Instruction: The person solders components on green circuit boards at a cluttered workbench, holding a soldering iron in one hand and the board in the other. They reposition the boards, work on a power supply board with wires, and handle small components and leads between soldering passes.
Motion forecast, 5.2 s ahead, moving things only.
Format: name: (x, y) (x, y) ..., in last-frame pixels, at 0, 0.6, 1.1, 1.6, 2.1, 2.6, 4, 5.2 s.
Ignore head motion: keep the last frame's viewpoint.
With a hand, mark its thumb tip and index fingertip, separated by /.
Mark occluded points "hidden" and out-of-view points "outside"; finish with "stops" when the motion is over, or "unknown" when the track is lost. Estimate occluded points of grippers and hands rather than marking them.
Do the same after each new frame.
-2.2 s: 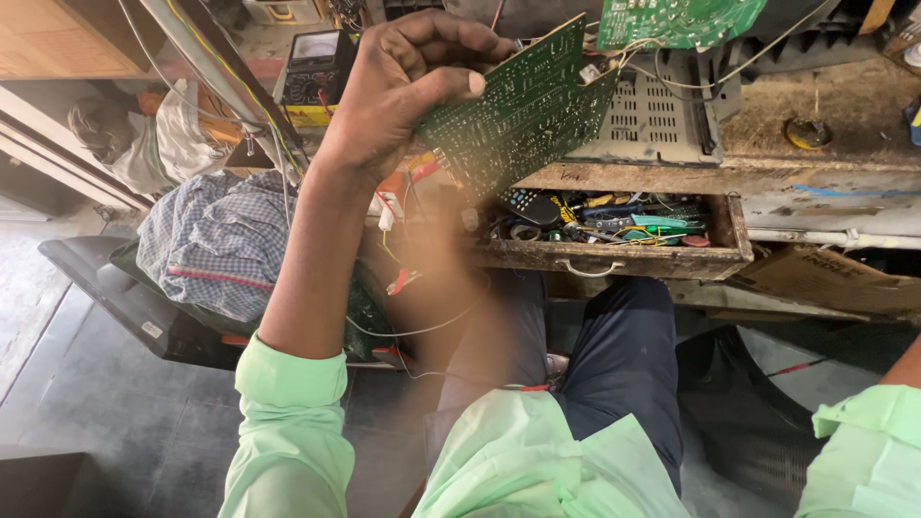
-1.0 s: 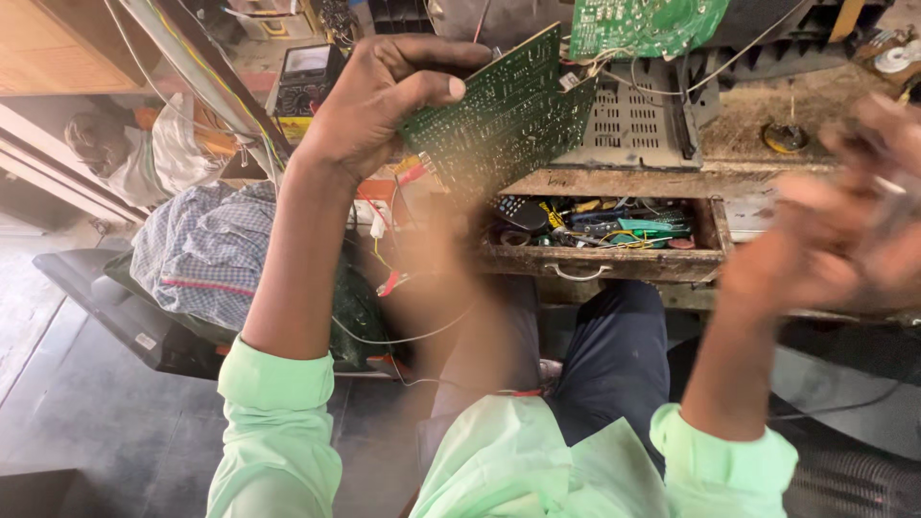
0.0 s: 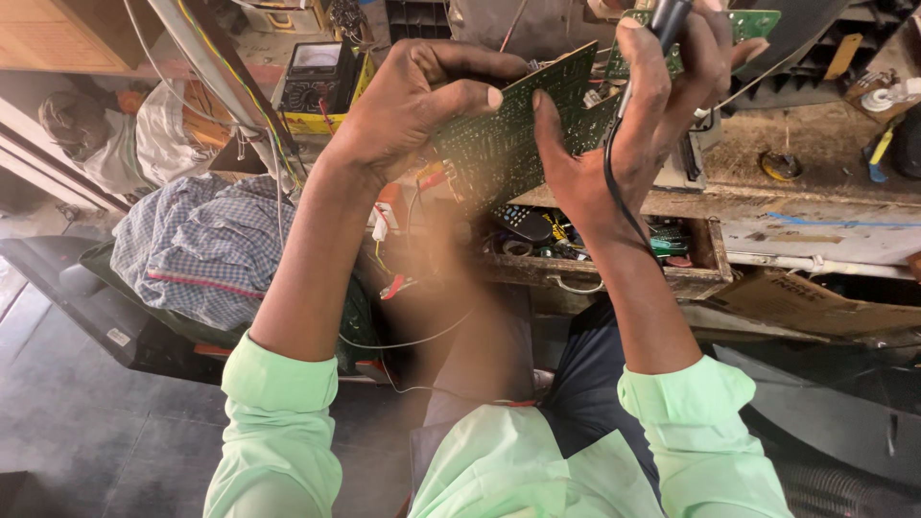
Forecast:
green and tan main circuit board: (518, 132) (516, 130) (528, 129) (535, 131) (538, 129) (535, 131) (531, 129) (543, 149)
black-handled soldering iron: (668, 20) (694, 69) (717, 113) (619, 176) (612, 169) (602, 172) (599, 167) (735, 269)
left hand: (494, 101)/(518, 70) (487, 99)/(514, 73) (494, 92)/(522, 66) (498, 95)/(524, 67) (502, 96)/(528, 69) (502, 96)/(526, 70) (497, 93)/(521, 67) (504, 144)/(519, 108)
right hand: (540, 99)/(630, 32) (546, 106)/(641, 11) (678, 208)/(698, 171) (676, 220)/(653, 195) (662, 211)/(633, 196) (651, 212)/(624, 196) (645, 203)/(617, 191) (797, 302)/(761, 289)

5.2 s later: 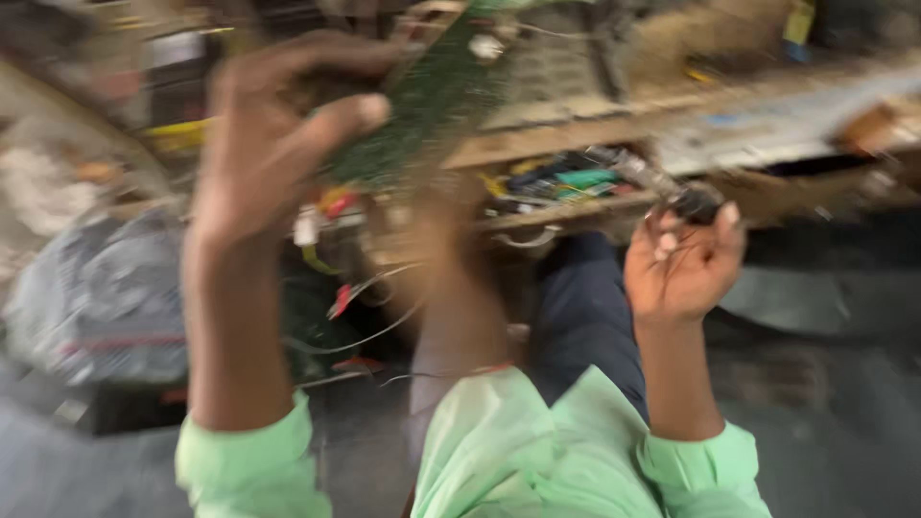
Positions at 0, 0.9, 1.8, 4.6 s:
green and tan main circuit board: (417, 112) (452, 118) (530, 188) (515, 179)
left hand: (366, 118)/(375, 67) (400, 123)/(393, 58) (623, 281)/(648, 210) unknown
right hand: (734, 210)/(697, 206) outside (685, 240)/(659, 231) (607, 297)/(603, 276)

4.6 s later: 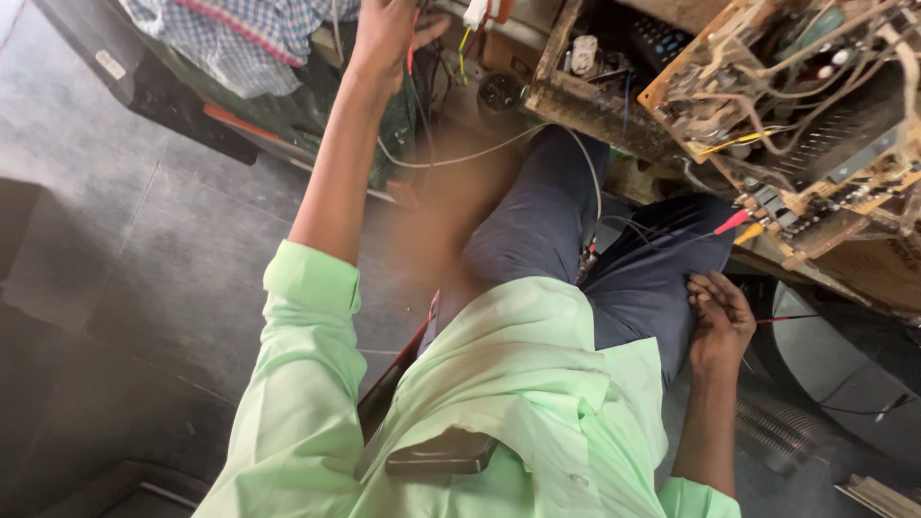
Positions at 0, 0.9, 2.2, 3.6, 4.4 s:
right hand: (701, 290)/(713, 268) (689, 290)/(697, 273) (686, 289)/(699, 271) (650, 275)/(662, 261) (665, 286)/(683, 273)

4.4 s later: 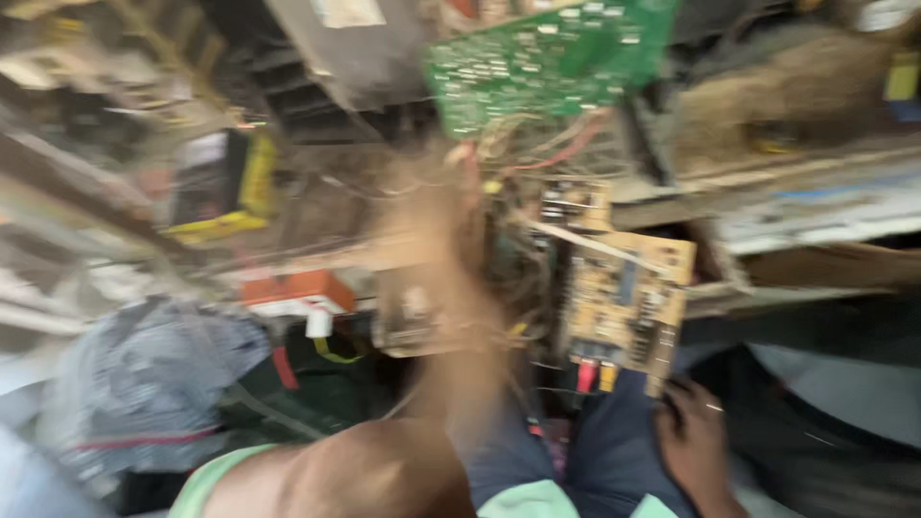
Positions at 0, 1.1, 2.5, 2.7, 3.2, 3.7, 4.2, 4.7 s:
left hand: outside outside (533, 468)/(533, 444) (533, 468)/(534, 443) (535, 466)/(530, 436) (533, 462)/(534, 435) (534, 463)/(527, 427) (533, 463)/(527, 426)
right hand: (663, 408)/(668, 386) (670, 409)/(668, 386) (634, 422)/(644, 391) (634, 422)/(645, 390) (633, 423)/(644, 391) (634, 415)/(645, 384) stops

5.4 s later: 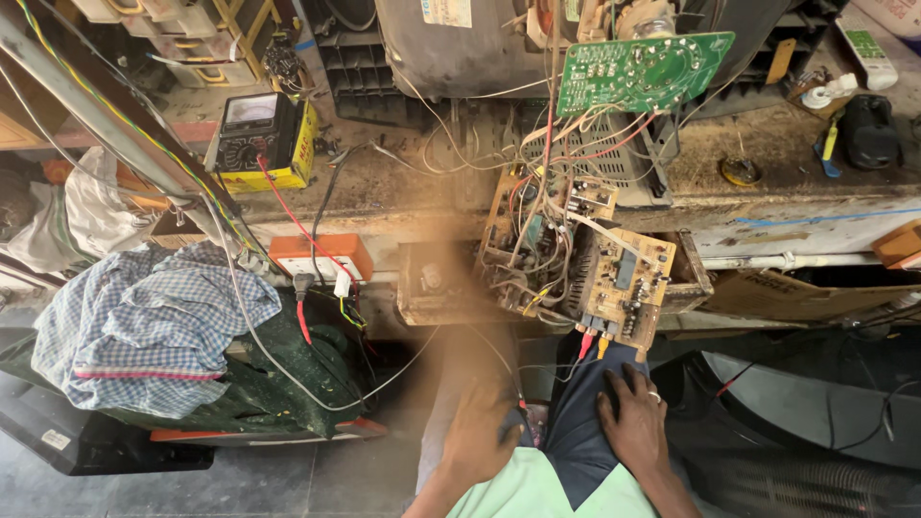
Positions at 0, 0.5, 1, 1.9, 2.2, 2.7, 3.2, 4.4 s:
green and tan main circuit board: (573, 259) (573, 259) (573, 259) (563, 253) (566, 253) (571, 254) (575, 246) (567, 241)
left hand: (518, 430)/(513, 402) (517, 430)/(512, 399) (502, 418)/(503, 398) (453, 307)/(454, 280) (459, 306)/(463, 289) (462, 309)/(449, 283) (474, 299)/(478, 294) (467, 291)/(467, 283)
right hand: (602, 397)/(612, 371) (601, 397)/(613, 371) (603, 398)/(613, 372) (657, 343)/(656, 310) (649, 342)/(654, 309) (688, 324)/(691, 300) (711, 289)/(707, 274) (685, 275)/(682, 256)

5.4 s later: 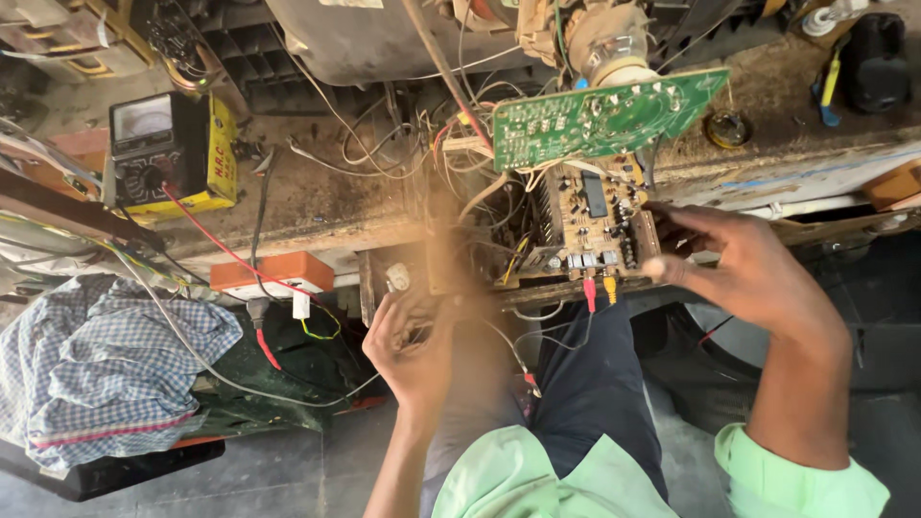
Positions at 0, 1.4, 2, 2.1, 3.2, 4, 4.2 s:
green and tan main circuit board: (541, 223) (535, 206) (519, 205) (520, 204) (536, 193) stops
left hand: (450, 300)/(437, 295) (437, 277)/(422, 256) (432, 274)/(429, 259) (432, 272)/(430, 256) (450, 258)/(433, 241) stops
right hand: (654, 272)/(664, 218) (678, 202)/(691, 190) (549, 217)/(545, 182) (550, 214)/(543, 178) (645, 227)/(658, 198) stops

